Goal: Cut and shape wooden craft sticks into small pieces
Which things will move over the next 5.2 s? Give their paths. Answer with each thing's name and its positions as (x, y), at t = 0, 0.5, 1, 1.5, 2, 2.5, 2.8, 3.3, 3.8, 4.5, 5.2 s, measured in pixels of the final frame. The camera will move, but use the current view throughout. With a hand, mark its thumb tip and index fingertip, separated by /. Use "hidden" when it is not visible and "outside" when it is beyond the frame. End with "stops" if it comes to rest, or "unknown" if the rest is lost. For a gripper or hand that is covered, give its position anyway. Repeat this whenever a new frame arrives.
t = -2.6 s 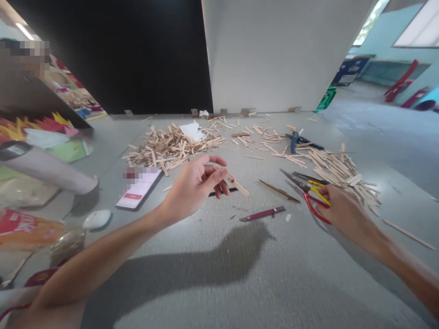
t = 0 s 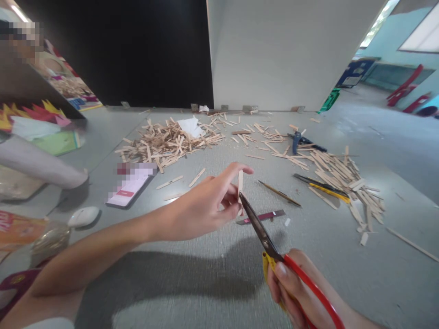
red and yellow handled scissors: (276, 258) (283, 248) (279, 256) (277, 255) (278, 256) (273, 257) (272, 257) (273, 255) (278, 253) (275, 250) (274, 251)
left hand: (242, 205)/(255, 180) (240, 200)/(253, 179) (241, 203)/(251, 177) (241, 204)/(251, 180) (242, 208)/(255, 182) (242, 208)/(255, 183) (242, 208)/(257, 184) (240, 202)/(255, 183) (239, 200)/(254, 184) (246, 204)/(255, 178) (247, 184)/(253, 185)
right hand: (274, 260)/(273, 296) (281, 251)/(279, 286) (284, 262)/(272, 287) (277, 259)/(273, 289) (279, 259)/(272, 293) (275, 259)/(268, 291) (274, 260)/(270, 295) (262, 254)/(274, 296) (272, 252)/(287, 308) (274, 251)/(275, 296) (255, 251)/(275, 287)

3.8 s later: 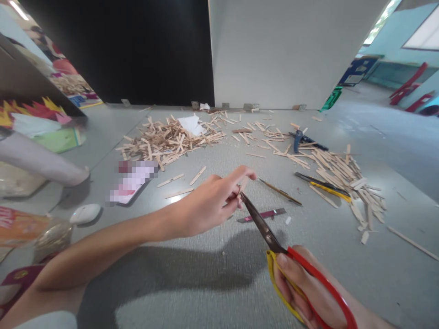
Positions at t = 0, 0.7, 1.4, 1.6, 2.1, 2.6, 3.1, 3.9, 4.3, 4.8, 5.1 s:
small wooden craft stick piece: (242, 186) (244, 188) (243, 191) (242, 191) (240, 196) (237, 198) (241, 190) (242, 189) (243, 190) (243, 190) (240, 193)
left hand: (240, 198)/(255, 182) (247, 202)/(257, 176) (249, 182)/(255, 183) (254, 181)/(250, 198) (252, 186)/(246, 204) (250, 186)/(245, 204) (245, 180)/(252, 192) (249, 182)/(250, 197) (249, 182)/(251, 197) (251, 185)/(246, 202) (249, 185)/(239, 207)
right hand: (273, 249)/(288, 304) (275, 248)/(276, 293) (256, 249)/(276, 284) (256, 248)/(277, 285) (263, 247)/(289, 301) (269, 244)/(293, 297) (271, 247)/(276, 286) (270, 251)/(274, 287) (266, 248)/(276, 292) (265, 248)/(282, 296) (269, 245)/(290, 300)

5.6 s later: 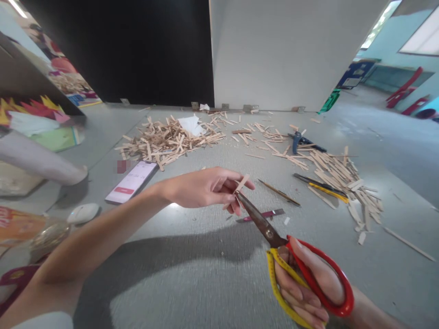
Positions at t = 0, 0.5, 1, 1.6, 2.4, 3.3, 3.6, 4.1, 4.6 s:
red and yellow handled scissors: (279, 242) (277, 236) (268, 236) stops
small wooden craft stick piece: (239, 187) (238, 177) (241, 186) (242, 189) (239, 182) (241, 177) (241, 176) (243, 180) (245, 192)
left hand: (245, 204)/(255, 197) (235, 190)/(247, 195) (237, 191)/(252, 202) (241, 195)/(245, 207) (239, 189)/(242, 200) (242, 180)/(245, 196) (240, 183)/(251, 191) (239, 185)/(250, 197) (245, 193)/(231, 210)
right hand: (285, 231)/(292, 293) (283, 227)/(284, 287) (269, 231)/(271, 279) (267, 232)/(270, 280) (266, 232)/(268, 278) stops

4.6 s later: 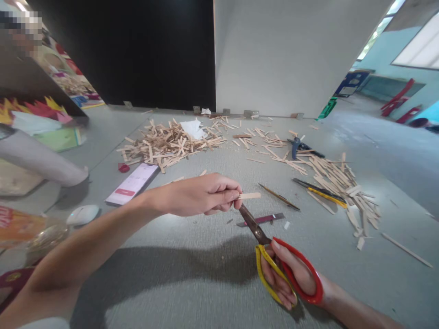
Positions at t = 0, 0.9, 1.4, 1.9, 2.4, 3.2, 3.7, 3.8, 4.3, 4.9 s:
red and yellow handled scissors: (266, 241) (281, 246) (281, 246) (282, 242) (283, 242) (279, 241) (273, 242) (272, 243) (268, 246) (272, 242)
small wooden craft stick piece: (247, 196) (251, 185) (251, 185) (252, 185) (251, 185) (249, 188) (246, 190) (245, 190) (243, 193) (248, 189)
left hand: (248, 197)/(234, 213) (244, 194)/(248, 194) (246, 196)/(249, 196) (245, 192)/(251, 197) (241, 191)/(248, 195) (243, 196)/(245, 198) (241, 199)/(248, 200) (241, 200)/(248, 203) (233, 202)/(246, 203) (237, 198)/(244, 202)
right hand: (268, 236)/(267, 282) (283, 244)/(280, 293) (282, 242)/(282, 294) (288, 236)/(283, 290) (288, 233)/(287, 291) (286, 230)/(288, 288) (272, 237)/(278, 286) (269, 240)/(277, 287) (257, 245)/(282, 270) (277, 243)/(273, 284)

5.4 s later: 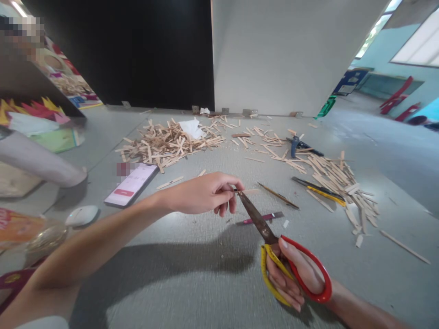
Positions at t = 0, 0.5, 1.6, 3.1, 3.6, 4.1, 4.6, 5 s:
red and yellow handled scissors: (272, 240) (268, 241) (275, 244) (275, 254) (274, 257) (275, 258) (276, 258) (278, 253)
small wooden craft stick piece: (246, 191) (243, 193) (249, 187) (250, 188) (250, 188) (250, 188) (251, 189) (253, 185)
left hand: (234, 196)/(242, 201) (236, 202)/(241, 204) (238, 197)/(246, 197) (249, 205)/(252, 201) (250, 204)/(251, 201) (253, 206)/(252, 203) (252, 207)/(254, 201) (242, 201)/(251, 197)
right hand: (276, 232)/(278, 282) (264, 244)/(273, 286) (281, 248)/(277, 288) (270, 256)/(271, 291) (272, 264)/(270, 290) (268, 260)/(273, 298) (267, 260)/(276, 302) (275, 252)/(281, 306)

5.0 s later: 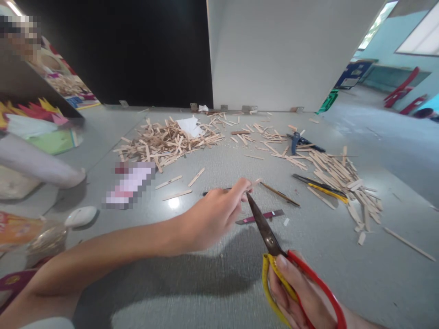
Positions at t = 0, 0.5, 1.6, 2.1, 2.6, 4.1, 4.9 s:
red and yellow handled scissors: (278, 253) (284, 241) (278, 251) (281, 250) (279, 248) stops
left hand: (241, 200)/(250, 196) (235, 194)/(244, 197) (237, 189)/(242, 201) (237, 193)/(240, 206) (238, 193)/(235, 208) (237, 190)/(239, 205) (237, 196)/(230, 209)
right hand: (274, 252)/(280, 306) (286, 235)/(288, 291) (291, 261)/(279, 299) (289, 252)/(279, 297) (283, 245)/(284, 298) (284, 236)/(286, 290) (288, 235)/(283, 290)

